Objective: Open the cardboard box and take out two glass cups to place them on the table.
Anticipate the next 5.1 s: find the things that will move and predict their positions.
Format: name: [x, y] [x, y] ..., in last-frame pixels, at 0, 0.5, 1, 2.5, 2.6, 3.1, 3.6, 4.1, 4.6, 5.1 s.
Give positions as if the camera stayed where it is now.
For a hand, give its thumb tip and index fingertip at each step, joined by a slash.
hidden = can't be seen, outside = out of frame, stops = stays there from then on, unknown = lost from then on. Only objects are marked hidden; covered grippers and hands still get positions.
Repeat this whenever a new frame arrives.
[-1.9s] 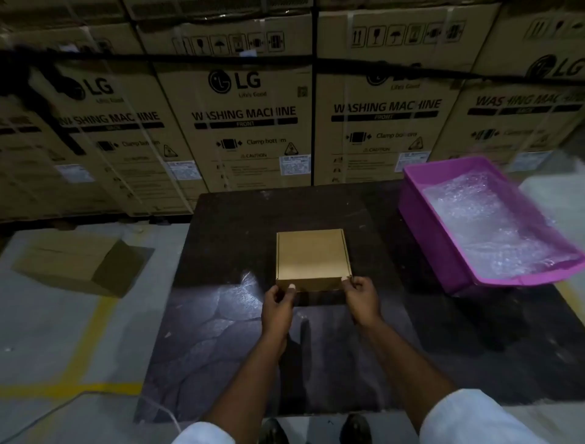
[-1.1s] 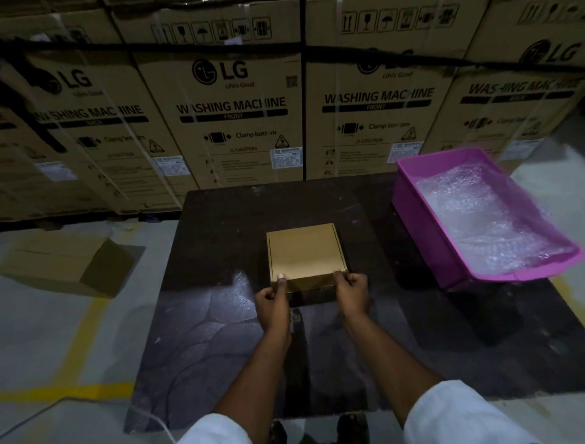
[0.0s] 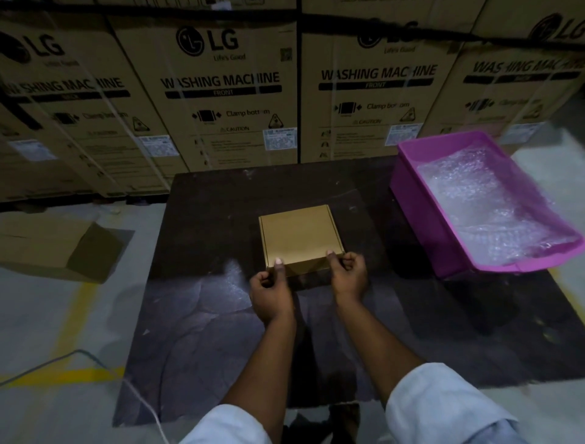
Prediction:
small cardboard box: [301, 242] [300, 241] [297, 239] [283, 232] [283, 232] [284, 230] [290, 234] [291, 243] [297, 248] [298, 236]
left hand: [275, 259]/[271, 274] [278, 257]/[268, 271] [279, 257]/[268, 272] [293, 253]/[284, 268] [274, 254]/[252, 264] [255, 231]/[253, 246] [272, 237]/[263, 248] [269, 242]/[259, 268] [265, 259]/[269, 277] [260, 213]/[250, 193]
right hand: [327, 251]/[340, 258] [331, 248]/[339, 258] [329, 244]/[337, 255] [308, 256]/[315, 264] [310, 252]/[319, 258] [310, 251]/[321, 235] [319, 254]/[326, 239] [322, 254]/[325, 254] [334, 248]/[329, 265] [347, 202]/[337, 187]

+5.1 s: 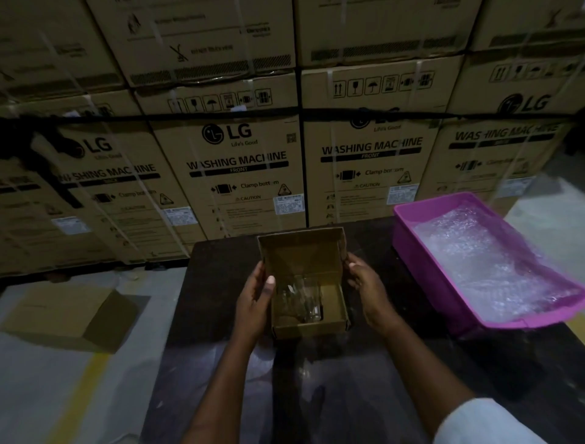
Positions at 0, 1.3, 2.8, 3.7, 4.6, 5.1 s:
clear glass cup: [311, 302] [311, 302] [311, 302] [314, 293] [417, 338] [434, 369]
left hand: [272, 279]/[263, 260] [289, 280]/[274, 261] [297, 309]/[295, 289] [302, 310]/[301, 306] [291, 314]/[302, 301] [294, 315]/[305, 304]
right hand: [350, 265]/[340, 252] [314, 271]/[332, 235] [321, 301]/[324, 275] [304, 296]/[312, 293] [400, 351]/[424, 321] [415, 380]/[443, 354]

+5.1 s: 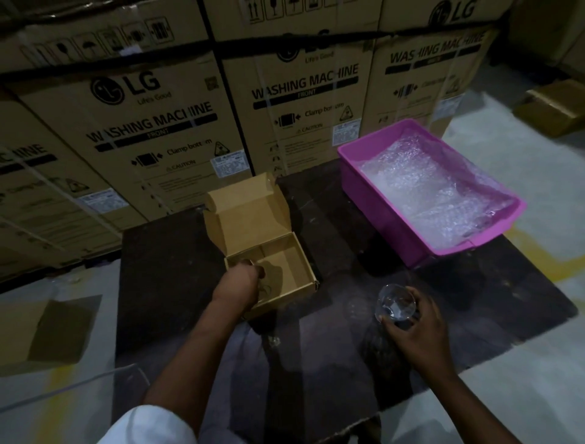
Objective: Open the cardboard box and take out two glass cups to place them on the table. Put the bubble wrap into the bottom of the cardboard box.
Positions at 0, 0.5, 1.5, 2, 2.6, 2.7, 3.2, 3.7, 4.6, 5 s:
clear glass cup: [396, 305] [394, 306] [394, 306] [394, 306] [394, 306] [394, 306] [394, 306] [394, 306] [396, 305] [416, 309]
clear glass cup: [254, 278] [248, 271] [338, 338] [355, 333] [347, 326] [348, 325] [349, 326] [349, 326] [357, 323] [367, 322]
left hand: [253, 286]/[263, 272] [251, 280]/[257, 274] [339, 365]/[330, 311] [357, 351]/[345, 307] [347, 342]/[336, 301] [347, 344]/[334, 302] [337, 357]/[328, 324] [353, 353]/[334, 316] [374, 337]/[344, 299] [388, 343]/[354, 305]
right hand: [380, 320]/[403, 289] [378, 320]/[419, 278] [330, 364]/[336, 310] [348, 351]/[355, 307] [342, 342]/[358, 295] [341, 351]/[363, 302] [422, 344]/[406, 338] [406, 344]/[396, 336] [381, 325]/[400, 286] [399, 331]/[416, 293]

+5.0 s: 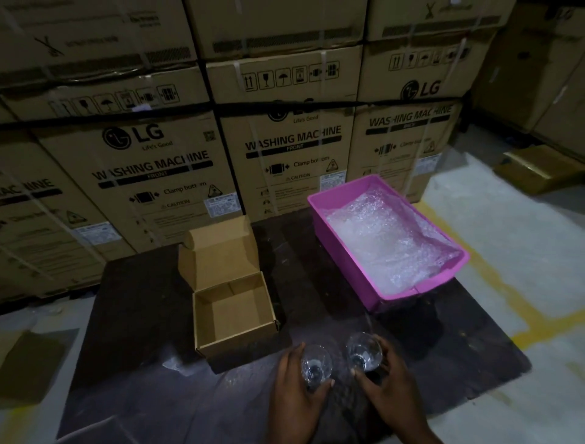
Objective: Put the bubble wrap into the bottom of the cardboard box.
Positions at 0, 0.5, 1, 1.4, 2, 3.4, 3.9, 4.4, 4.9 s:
bubble wrap piece: hidden [391, 237] [379, 237] [375, 242] [369, 191] [185, 212] [218, 299] [230, 306] [235, 304]
left hand: [336, 387]/[307, 347] [336, 290]/[335, 277] [367, 222]/[362, 211] [354, 227]/[354, 223] [345, 165]/[343, 160] [138, 196]/[139, 199] [183, 303]/[170, 283] [200, 312]/[197, 300] [232, 317]/[233, 297]
right hand: [350, 377]/[368, 338] [405, 276]/[407, 261] [379, 217]/[381, 202] [378, 228]/[372, 214] [391, 165]/[392, 151] [230, 189]/[237, 188] [251, 278]/[255, 274] [260, 290]/[264, 284] [258, 293]/[259, 279]

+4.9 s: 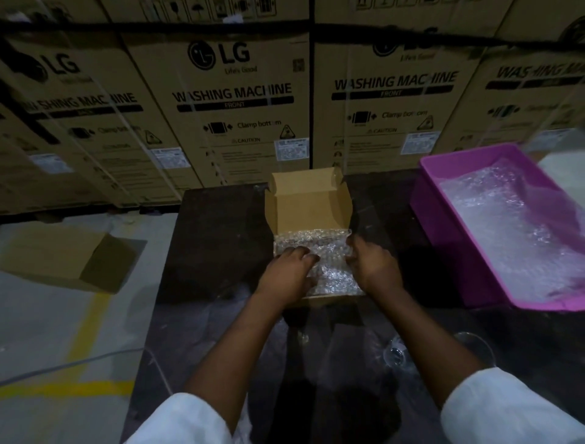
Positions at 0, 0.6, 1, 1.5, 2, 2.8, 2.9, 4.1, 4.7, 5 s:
small cardboard box: [314, 260] [314, 260] [314, 260] [314, 260] [314, 260] [312, 260] [311, 259] [322, 249] stops
bubble wrap piece: [320, 264] [321, 268] [320, 270] [317, 273] [317, 275] [316, 278] [316, 277] [321, 267] stops
left hand: [315, 276]/[317, 255] [313, 285]/[310, 260] [309, 278]/[314, 257] [305, 284]/[306, 269] [304, 282]/[307, 266] [300, 275]/[310, 251] [299, 278]/[310, 249] unknown
right hand: [347, 258]/[349, 243] [339, 254]/[336, 230] [337, 267]/[316, 244] [330, 288]/[309, 253] [329, 264]/[324, 261] [334, 279]/[317, 252] [333, 280]/[314, 250] unknown

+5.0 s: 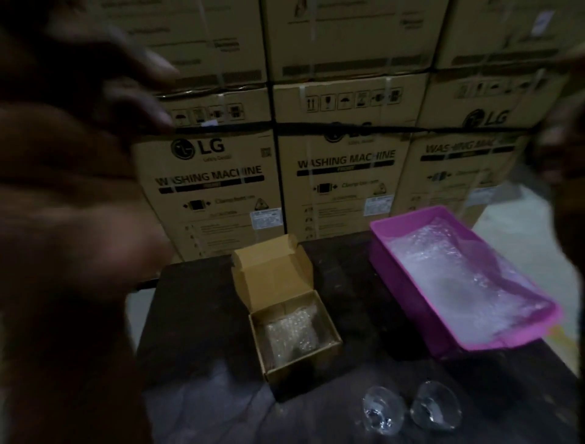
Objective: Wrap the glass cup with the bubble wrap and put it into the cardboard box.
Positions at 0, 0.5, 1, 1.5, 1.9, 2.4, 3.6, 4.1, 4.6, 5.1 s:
bubble wrap pouch: [462, 282] [462, 282] [462, 282] [446, 274] [449, 275] [451, 251] [526, 188] [458, 114] hidden hidden

